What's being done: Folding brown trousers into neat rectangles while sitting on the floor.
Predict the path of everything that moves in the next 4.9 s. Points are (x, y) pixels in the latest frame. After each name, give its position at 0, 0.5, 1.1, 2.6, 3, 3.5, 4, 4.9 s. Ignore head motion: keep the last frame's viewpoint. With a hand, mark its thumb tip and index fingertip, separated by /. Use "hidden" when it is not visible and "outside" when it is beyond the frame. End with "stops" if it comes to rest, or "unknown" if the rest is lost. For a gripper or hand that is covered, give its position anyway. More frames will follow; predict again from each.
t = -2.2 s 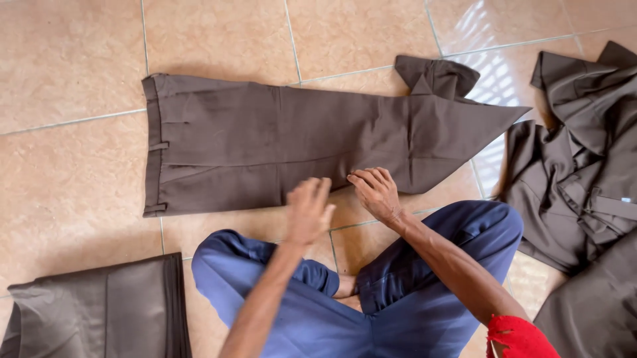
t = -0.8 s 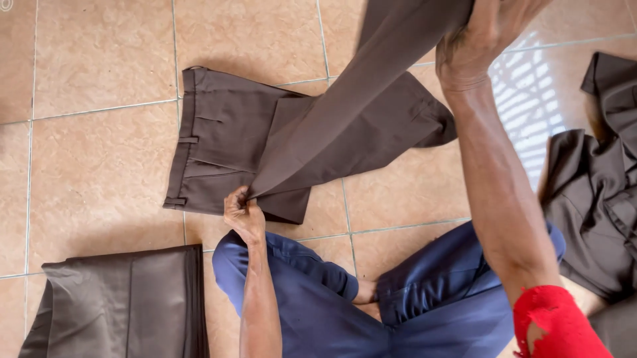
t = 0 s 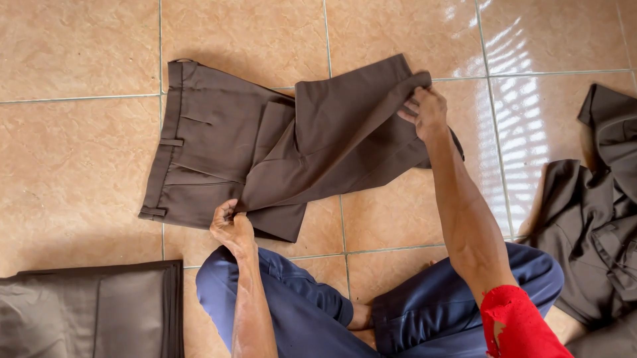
brown trousers: (294, 149) (292, 152) (288, 150) (295, 158) (305, 167) (308, 171) (281, 151) (296, 167)
left hand: (240, 216)/(238, 202) (242, 218)/(239, 202) (240, 219)/(242, 201) (242, 208)/(236, 198) (237, 218)/(236, 202) (240, 218)/(238, 201) (217, 165)/(219, 150) (219, 221)/(232, 217)
right hand: (415, 89)/(416, 85) (378, 90)/(407, 88) (385, 52)/(382, 46) (507, 130)/(508, 133) (486, 198)/(489, 195) (480, 216)/(482, 214) (520, 95)/(518, 96) (439, 189)/(449, 189)

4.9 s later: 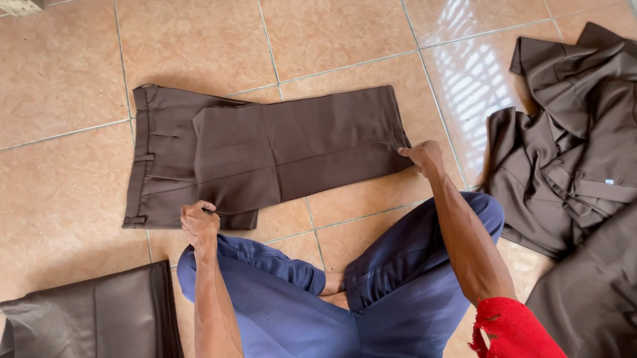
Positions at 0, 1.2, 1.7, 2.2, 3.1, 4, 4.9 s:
brown trousers: (264, 157) (266, 158) (266, 158) (268, 158) (261, 161) (316, 160) (258, 162)
left hand: (205, 218)/(215, 212) (208, 220)/(216, 216) (208, 221)/(217, 217) (208, 220)/(216, 216) (207, 222)/(214, 219) (389, 216)/(377, 191) (395, 219)/(389, 207)
right hand: (402, 152)/(413, 152) (396, 146)/(406, 143) (394, 147)/(403, 144) (394, 140)/(399, 137) (390, 147)/(397, 144) (532, 119)/(521, 95) (360, 155)/(376, 141)

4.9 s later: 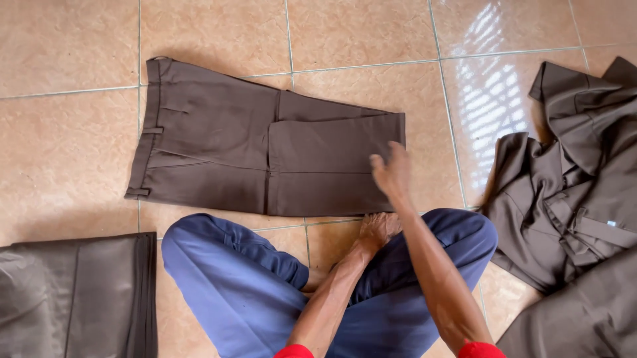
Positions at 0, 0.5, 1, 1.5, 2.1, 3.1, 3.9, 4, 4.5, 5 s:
brown trousers: (267, 149) (292, 147) (287, 146) (284, 143) (284, 143) (284, 143) (286, 139) (284, 138) (287, 141) (271, 148)
left hand: (395, 226)/(391, 214) (332, 229)/(336, 214) (232, 181)/(220, 163) (262, 179)/(250, 158) (262, 174)/(247, 152) (265, 170)/(249, 153) (263, 170)/(246, 152) (263, 171)/(245, 153) (313, 192)/(303, 172) (321, 204)/(305, 184)
right hand: (370, 158)/(388, 145) (414, 133)/(418, 137) (419, 153)/(425, 155) (305, 171)/(305, 145) (282, 100)/(290, 82) (389, 139)/(404, 127) (424, 177)/(436, 176) (423, 178)/(436, 176) (424, 161)/(439, 161) (434, 133)/(431, 129)

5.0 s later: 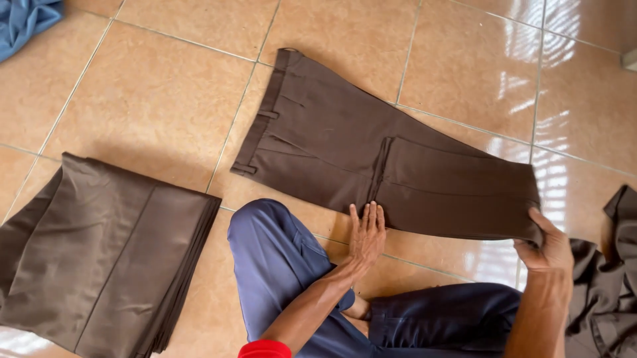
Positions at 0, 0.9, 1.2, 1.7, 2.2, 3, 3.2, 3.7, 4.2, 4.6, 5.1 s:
brown trousers: (378, 164) (331, 135) (334, 139) (371, 170) (378, 181) (391, 171) (391, 171) (391, 171) (391, 171) (391, 171) (383, 178)
left hand: (384, 229)/(378, 206) (367, 208)/(368, 214) (376, 208)/(370, 213) (343, 213)/(339, 220) (355, 211)/(345, 192) (381, 212)/(369, 189) (382, 212)/(370, 190) (380, 211)/(371, 188) (374, 209)/(364, 188) (307, 161)/(290, 148) (315, 180)/(289, 162)
right hand: (535, 212)/(529, 206) (365, 175)/(380, 167) (384, 194)/(391, 196) (413, 233)/(413, 236) (409, 248)/(412, 249) (429, 174)/(446, 164) (439, 166)/(457, 157) (454, 159)/(470, 155) (387, 210)/(405, 194) (388, 212)/(403, 196) (384, 214)/(399, 198)

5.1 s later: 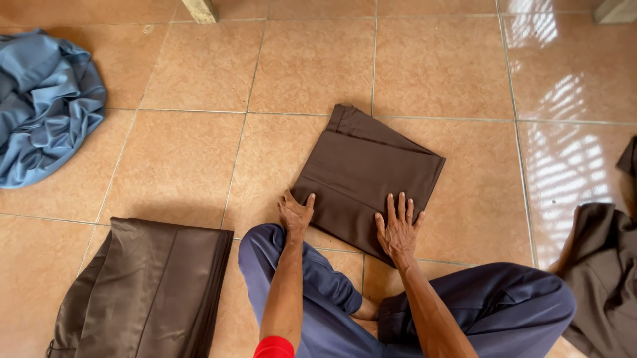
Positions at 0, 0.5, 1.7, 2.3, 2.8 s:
brown trousers: (366, 181) (379, 191) (286, 276) outside (121, 285)
left hand: (313, 198)/(287, 188) (331, 217)/(326, 214) outside/(217, 317) outside (164, 347)/(168, 350)
right hand: (378, 215)/(390, 196) (423, 227)/(449, 226) unknown

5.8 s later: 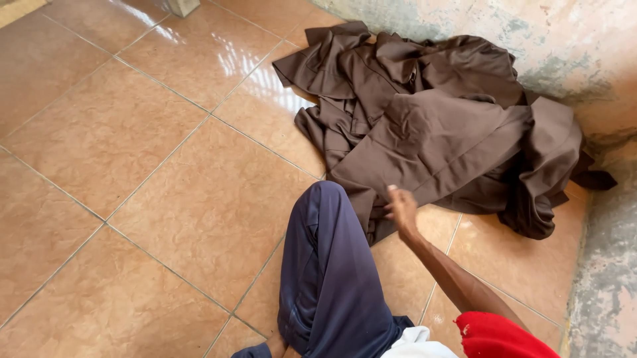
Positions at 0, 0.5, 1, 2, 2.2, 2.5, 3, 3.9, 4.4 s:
brown trousers: (443, 149) (453, 160) (370, 183) (197, 291) (193, 283) (153, 285) (178, 259) (174, 279) (184, 275)
right hand: (393, 187)/(394, 193) (399, 156)/(405, 170) (321, 162)/(318, 151) (297, 280)/(289, 225) (301, 232)/(289, 218) (219, 198)/(197, 184) (222, 272)/(206, 240) (227, 342)/(210, 346) (248, 323)/(208, 311)

